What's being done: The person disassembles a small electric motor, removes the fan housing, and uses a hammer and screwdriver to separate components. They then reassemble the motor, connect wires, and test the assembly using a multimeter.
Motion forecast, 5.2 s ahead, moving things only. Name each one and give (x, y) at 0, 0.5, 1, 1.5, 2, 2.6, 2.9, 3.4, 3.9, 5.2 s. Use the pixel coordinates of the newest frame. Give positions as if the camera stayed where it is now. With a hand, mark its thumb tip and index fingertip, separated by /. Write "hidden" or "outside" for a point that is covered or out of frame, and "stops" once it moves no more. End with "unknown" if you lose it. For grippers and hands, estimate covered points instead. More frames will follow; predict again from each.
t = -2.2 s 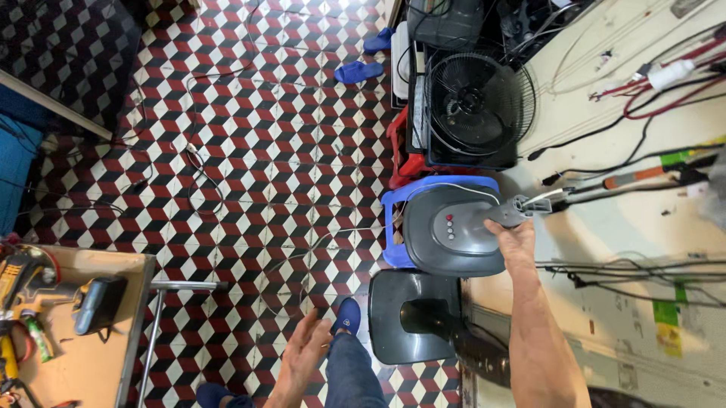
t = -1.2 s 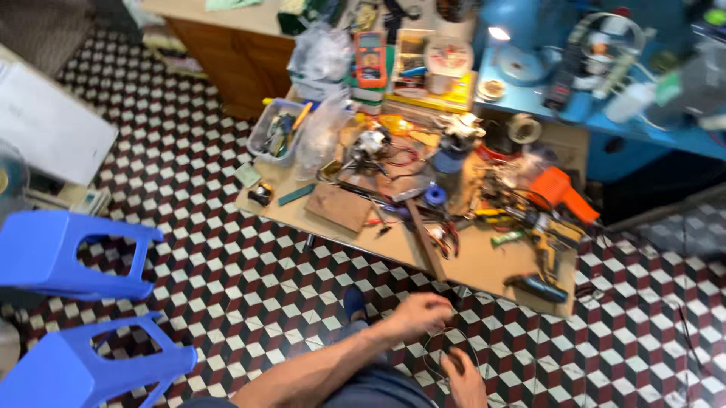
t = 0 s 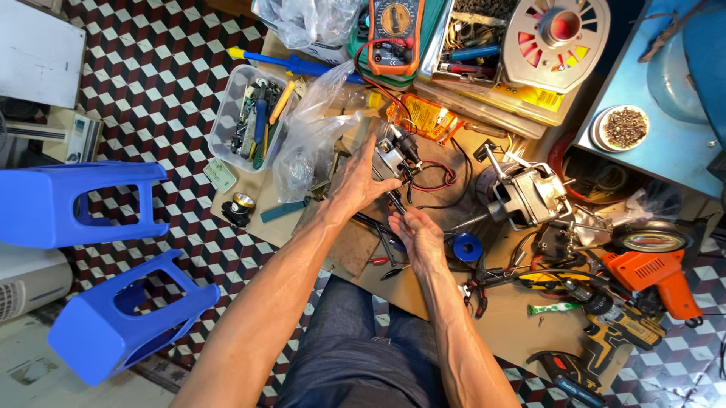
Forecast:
small silver fan motor with black gearbox: (392, 153) (382, 159) (375, 166) (375, 166) (375, 166) (380, 167) (382, 167) (388, 166) (392, 169) (404, 175)
left hand: (402, 184)/(373, 129) (397, 166)/(379, 149) (383, 154)/(378, 157) (379, 157)/(375, 160) (380, 159)/(375, 163) (393, 167)/(383, 162) (394, 168)/(381, 159) (394, 171)/(381, 160) (394, 175)/(375, 157) (399, 190)/(384, 146)
right hand: (409, 214)/(406, 208) (421, 203)/(416, 196) (402, 187)/(410, 175) (398, 181)/(406, 175) (397, 182)/(405, 176) (411, 190)/(415, 188) (412, 192)/(418, 188) (424, 198)/(425, 196) (424, 199)/(423, 199) (404, 201)/(394, 210)

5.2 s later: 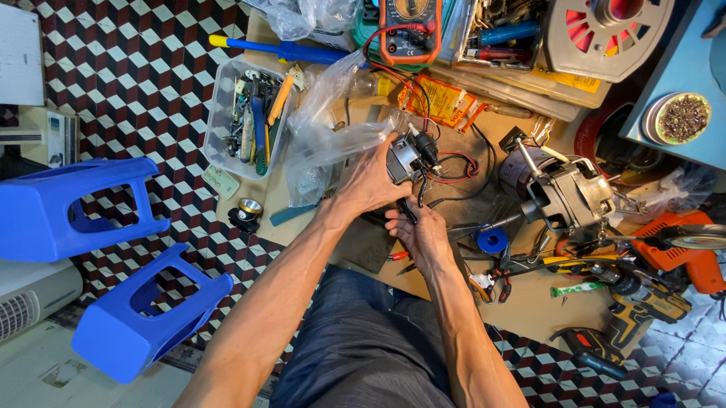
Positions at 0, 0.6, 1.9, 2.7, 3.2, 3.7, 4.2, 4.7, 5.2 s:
small silver fan motor with black gearbox: (408, 156) (412, 157) (405, 155) (399, 159) (363, 196) (355, 226) (362, 263) (355, 242) (357, 222)
left hand: (409, 188)/(391, 135) (418, 192)/(399, 136) (408, 186)/(387, 145) (405, 182)/(387, 158) (368, 207)/(366, 194) (329, 227)/(354, 221) (331, 218)/(380, 263) (341, 256)/(376, 234) (351, 241)/(369, 216)
right hand: (414, 198)/(402, 206) (410, 197)/(406, 207) (439, 202)/(418, 208) (428, 211)/(435, 203) (395, 233)/(406, 213) (405, 256)/(403, 235) (409, 295)/(404, 271) (408, 287)/(412, 260) (464, 296)/(477, 268)

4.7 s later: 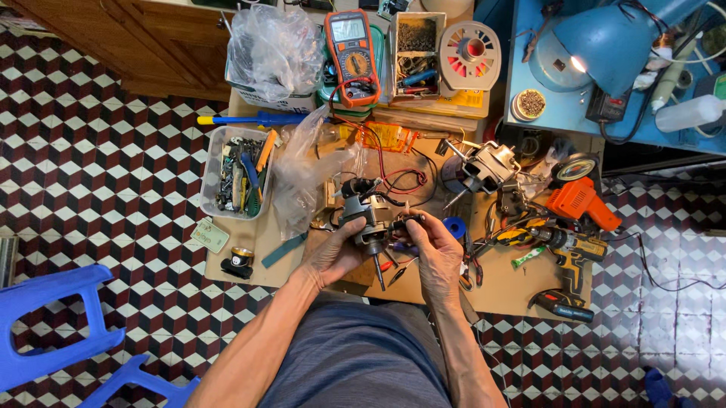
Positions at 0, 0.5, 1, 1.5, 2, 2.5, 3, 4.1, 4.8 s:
small silver fan motor with black gearbox: (368, 212) (360, 211) (361, 205) (365, 206) (374, 213) (373, 214) (375, 211) (375, 212) (389, 209)
left hand: (362, 220)/(376, 214) (361, 220)/(366, 209) (358, 213)/(362, 204) (378, 223)/(375, 213) (390, 237)/(376, 201) (388, 237)/(373, 205) (391, 232)/(382, 207) (378, 209)/(378, 209) (394, 213)/(390, 209)
right hand: (413, 224)/(409, 210) (447, 240)/(448, 224) (473, 278)/(468, 277) (453, 242)/(447, 233) (441, 237)/(436, 229) (440, 238)/(436, 232) (439, 233)/(432, 232) (464, 284)/(464, 282) (477, 266)/(481, 263)

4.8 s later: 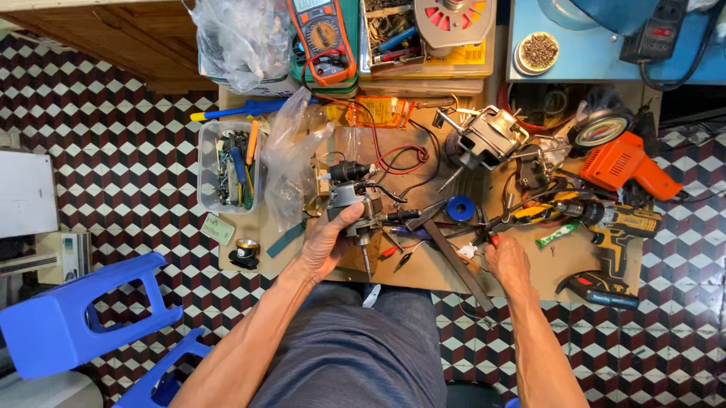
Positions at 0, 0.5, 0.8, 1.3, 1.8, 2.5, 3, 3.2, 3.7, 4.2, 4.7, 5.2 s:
small silver fan motor with black gearbox: (354, 203) (355, 185) (359, 187) (355, 175) (358, 173) (361, 177) (362, 176) (362, 177) (363, 177) (365, 183) (359, 186) (354, 193)
red-handled long-nose pliers: (489, 232) (503, 270) (452, 233) (439, 205) (436, 199) (436, 200) (435, 200) (434, 204) (435, 209) (433, 213) (429, 218) (423, 223)
left hand: (356, 209)/(360, 200) (359, 183)/(363, 184) (353, 170)/(367, 183) (360, 176)/(358, 171) (364, 183)/(357, 170) (366, 184)/(359, 169) (370, 183)/(360, 169) (369, 183)/(364, 173) (372, 188)/(361, 172) (370, 192)/(352, 178) (367, 187)/(360, 173) (363, 189)/(363, 189)
right hand: (487, 246)/(494, 242) (501, 283)/(508, 295) (445, 242)/(443, 253) (433, 220)/(433, 215) (430, 215)/(435, 198) (434, 217)/(440, 194) (426, 216)/(432, 199) (425, 217)/(437, 214) (438, 232)/(437, 202) (420, 226)/(432, 223) (421, 225)/(430, 229) (415, 229)/(426, 233)

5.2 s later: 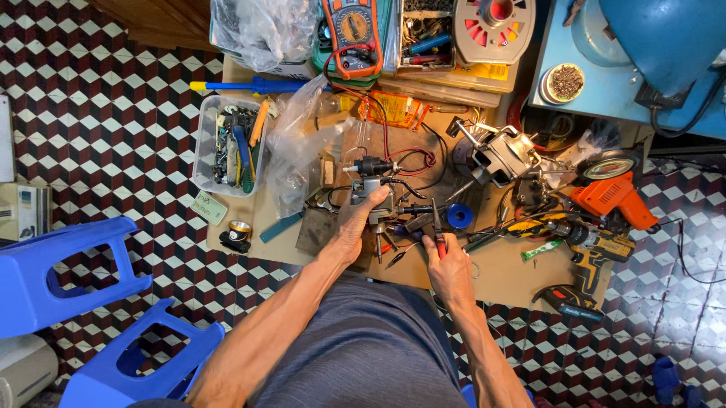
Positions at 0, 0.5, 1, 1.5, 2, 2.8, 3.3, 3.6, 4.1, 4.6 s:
small silver fan motor with black gearbox: (371, 195) (371, 197) (370, 198) (367, 203) (368, 196) (372, 197) (376, 197) (372, 195) (368, 184) (357, 175)
red-handled long-nose pliers: (438, 233) (436, 234) (433, 234) (430, 234) (454, 242) (493, 247) (482, 253) stops
hammer with wooden handle: (422, 227) (422, 227) (422, 227) (422, 227) (422, 227) (422, 227) hidden hidden hidden (434, 235)
left hand: (384, 194)/(378, 190) (382, 193)/(379, 196) (379, 193)/(378, 199) (367, 188)/(378, 199) (358, 182)/(379, 192) (356, 178)/(386, 189) (364, 175)/(386, 191) (364, 178)/(379, 189) (372, 186)/(367, 177) (374, 187)/(336, 173)
right hand: (427, 237)/(436, 241) (425, 237)/(434, 240) (423, 239)/(433, 246) (420, 236)/(430, 238) (442, 248)/(445, 252) (486, 259)/(504, 256) (405, 224)/(415, 199) (401, 226)/(409, 201) (408, 218)/(416, 198) (434, 258)/(448, 239)

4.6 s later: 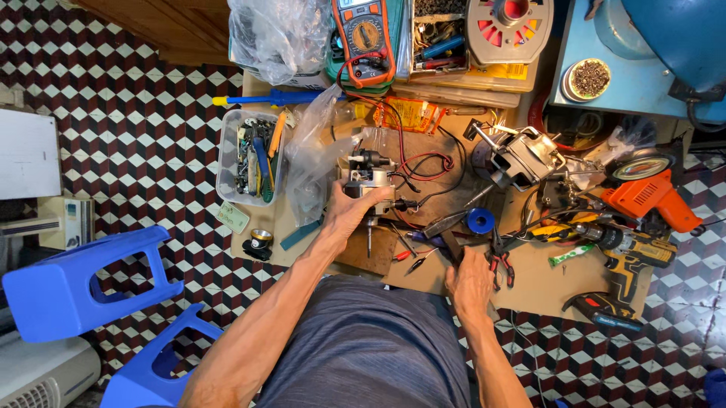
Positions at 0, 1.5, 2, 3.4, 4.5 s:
small silver fan motor with black gearbox: (370, 182) (369, 187) (376, 188) (385, 175) (424, 166)
hammer with wooden handle: (451, 243) (407, 242) (420, 252) (501, 266) (538, 242)
left hand: (386, 195)/(350, 181) (385, 192)/(348, 191) (385, 197)/(353, 191) (372, 175)/(376, 178) (401, 153)/(431, 171)
right hand: (451, 267)/(466, 247) (403, 252)/(410, 239) (415, 264)/(423, 245) (472, 255)/(486, 238) (442, 181)/(452, 162)

